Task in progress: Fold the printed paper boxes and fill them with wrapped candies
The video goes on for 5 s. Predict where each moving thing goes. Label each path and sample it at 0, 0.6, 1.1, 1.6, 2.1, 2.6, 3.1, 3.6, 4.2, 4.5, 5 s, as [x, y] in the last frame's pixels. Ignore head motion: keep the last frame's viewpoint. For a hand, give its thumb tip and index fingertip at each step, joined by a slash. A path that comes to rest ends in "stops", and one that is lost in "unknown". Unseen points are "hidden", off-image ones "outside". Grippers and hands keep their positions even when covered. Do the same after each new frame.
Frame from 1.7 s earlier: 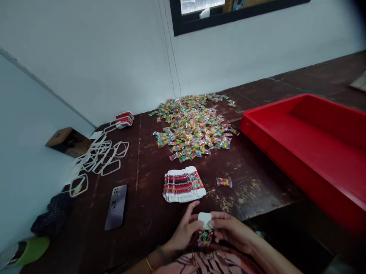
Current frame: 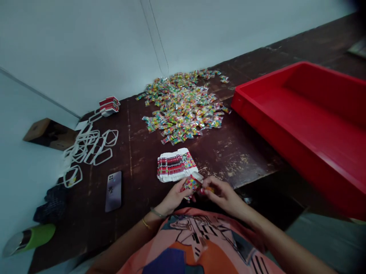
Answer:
colorful printed paper box: [192, 186] [192, 186] [197, 180] [192, 187] hidden hidden hidden hidden hidden hidden hidden
colorful printed paper box: [189, 161] [189, 161] [189, 161] [189, 161] [187, 161] [192, 192] [189, 192] [186, 192] [196, 204] [196, 208] [194, 204]
left hand: [194, 192]/[196, 182] [187, 175]/[199, 182] [195, 181]/[200, 177] [195, 183]/[200, 177] [182, 179]/[187, 181] [197, 195]/[200, 187] unknown
right hand: [206, 190]/[206, 189] [205, 176]/[203, 173] [196, 181]/[193, 178] [198, 182]/[190, 175] [201, 177]/[195, 165] [194, 189]/[190, 184] unknown

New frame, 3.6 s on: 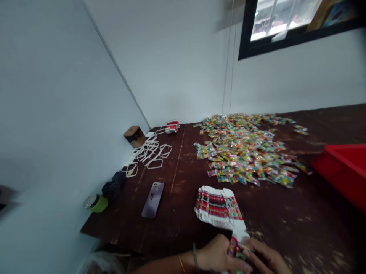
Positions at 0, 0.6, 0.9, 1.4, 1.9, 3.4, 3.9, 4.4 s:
colorful printed paper box: [237, 247] outside outside [244, 273] [226, 239] [258, 247] outside hidden
colorful printed paper box: [233, 209] [233, 209] [233, 209] [233, 209] [233, 209] [233, 209] [233, 209] [234, 199]
clear-wrapped colorful candy: hidden hidden hidden hidden [305, 196] [314, 219] stops
left hand: [250, 267]/[243, 261] [245, 271]/[250, 267] [250, 262]/[252, 242] [246, 272]/[251, 247] [231, 245]/[231, 238] [256, 243]/[264, 241] outside/[275, 255] unknown
right hand: [244, 249]/[242, 255] [257, 270]/[252, 267] [251, 259]/[248, 270] [260, 256]/[243, 242] [289, 204]/[283, 196] [267, 243]/[255, 232] outside/[291, 262] [247, 218]/[239, 213]

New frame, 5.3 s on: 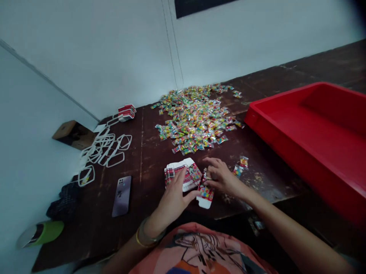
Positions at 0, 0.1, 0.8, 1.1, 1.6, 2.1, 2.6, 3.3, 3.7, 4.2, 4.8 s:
colorful printed paper box: [206, 191] [200, 197] [207, 181] [200, 187] [205, 184] [204, 183] [205, 188] [206, 216] [205, 211] [204, 207] [205, 207]
left hand: [200, 194]/[194, 173] [209, 200]/[205, 181] [196, 181]/[196, 169] [197, 174]/[201, 175] [196, 171]/[201, 171] [194, 173]/[194, 164] [211, 201]/[210, 201] [218, 226]/[218, 213] [214, 227]/[213, 221] [191, 205]/[215, 212] [215, 220]/[211, 218]
right hand: [205, 182]/[209, 181] [201, 189]/[204, 188] [208, 168]/[210, 172] [195, 174]/[198, 176] [199, 167]/[197, 170] [217, 161]/[209, 161] [201, 178]/[203, 179] [208, 214]/[212, 216] [209, 203]/[208, 208] [208, 203]/[211, 205] [208, 202]/[208, 205]

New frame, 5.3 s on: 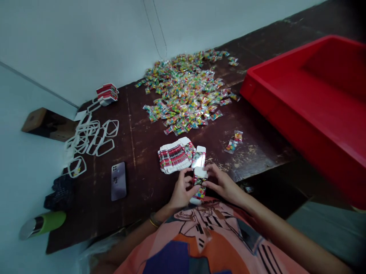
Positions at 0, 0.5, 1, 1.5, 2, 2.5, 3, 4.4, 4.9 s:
colorful printed paper box: [200, 186] [199, 196] [198, 197] [178, 197] [207, 178] [203, 180] [208, 174] hidden hidden
colorful printed paper box: [199, 158] [199, 158] [199, 158] [199, 158] [199, 158] [199, 158] [199, 158] [202, 186] [205, 189]
clear-wrapped colorful candy: [232, 146] [232, 146] [232, 146] [222, 155] [214, 163] hidden hidden hidden hidden
left hand: [201, 187]/[193, 171] [198, 185]/[200, 172] [198, 195]/[203, 177] [177, 200]/[179, 192] [212, 187]/[212, 175] [200, 169]/[210, 177] [207, 171]/[213, 171] [211, 189]/[209, 186] [209, 185]/[203, 176]
right hand: [205, 182]/[205, 174] [202, 184]/[204, 190] [204, 195]/[193, 192] [220, 175]/[218, 160] [215, 166]/[213, 164] [215, 170]/[209, 168] [214, 173]/[206, 170] [203, 178]/[204, 175] [212, 179]/[212, 174]

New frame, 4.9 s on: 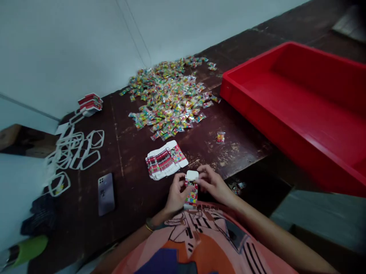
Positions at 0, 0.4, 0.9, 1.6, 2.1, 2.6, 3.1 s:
colorful printed paper box: [192, 192] [191, 198] [185, 203] [173, 179] [191, 181] [193, 185] [189, 184]
clear-wrapped colorful candy: [221, 137] [221, 137] [221, 137] [207, 191] hidden hidden hidden
left hand: [196, 187]/[190, 179] [189, 191]/[190, 186] [182, 201]/[190, 178] [174, 187]/[175, 178] [199, 192]/[199, 180] [193, 184]/[199, 182] [192, 182]/[198, 174]
right hand: [196, 182]/[197, 176] [194, 193]/[192, 190] [191, 198]/[180, 196] [207, 194]/[198, 188] [196, 173]/[193, 175] [195, 183]/[193, 178] [193, 178]/[186, 174]

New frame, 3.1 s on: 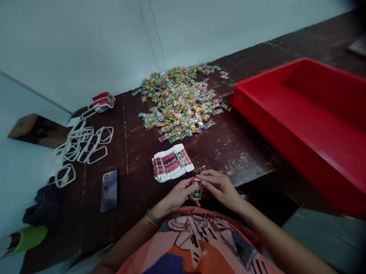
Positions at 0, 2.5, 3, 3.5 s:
colorful printed paper box: [184, 158] hidden hidden [192, 198]

